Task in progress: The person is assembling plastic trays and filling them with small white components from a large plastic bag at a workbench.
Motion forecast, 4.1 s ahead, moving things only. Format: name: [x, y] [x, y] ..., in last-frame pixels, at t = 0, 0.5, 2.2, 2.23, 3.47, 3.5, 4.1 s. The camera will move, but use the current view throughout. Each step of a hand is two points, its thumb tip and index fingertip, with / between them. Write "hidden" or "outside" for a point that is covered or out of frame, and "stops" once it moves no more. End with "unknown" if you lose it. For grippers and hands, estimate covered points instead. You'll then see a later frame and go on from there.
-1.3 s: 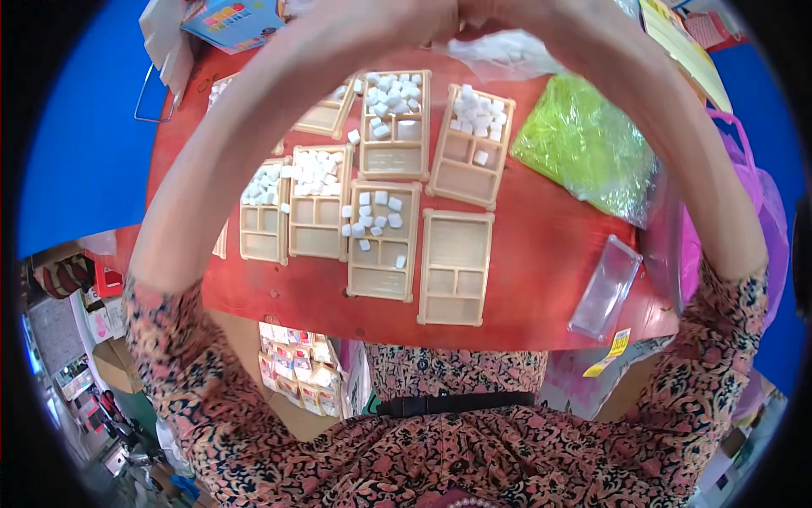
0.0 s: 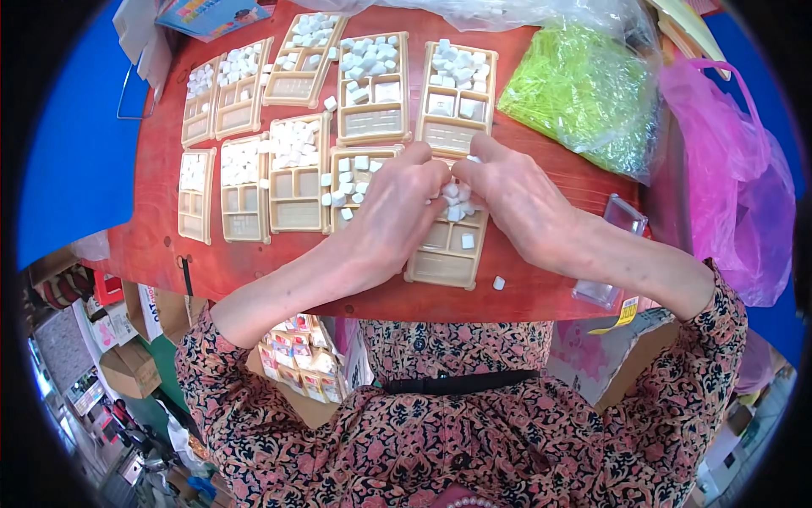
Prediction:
handful of small white pieces: [453, 194] [450, 192] [336, 174] [335, 173] [300, 146] [298, 147] [293, 155]
left hand: [440, 202]/[443, 184] [433, 205]/[432, 190] [345, 182]/[343, 170] [346, 182]/[344, 170] [291, 160]/[286, 154] [292, 161]/[286, 156] [303, 168]/[293, 166]
right hand: [486, 193]/[468, 177] [496, 198]/[483, 187] [395, 174]/[360, 167] [396, 175]/[362, 168] [316, 128]/[309, 127] [320, 128]/[315, 126] [323, 141]/[318, 142]

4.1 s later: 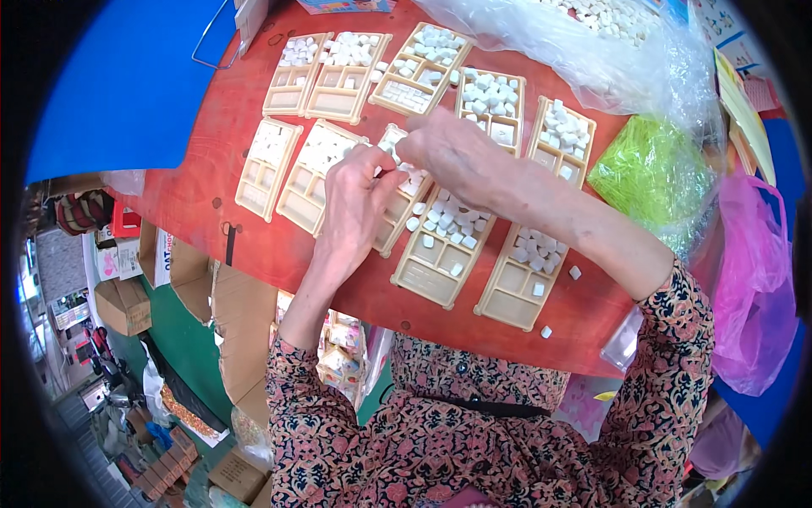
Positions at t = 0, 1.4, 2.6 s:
handful of small white pieces: [393, 161] [410, 182] hidden
left hand: [399, 177]/[389, 171] [379, 131]/[429, 146] [587, 49]/[583, 56]
right hand: [428, 159]/[422, 158] [420, 157]/[421, 156] [614, 233]/[614, 213]

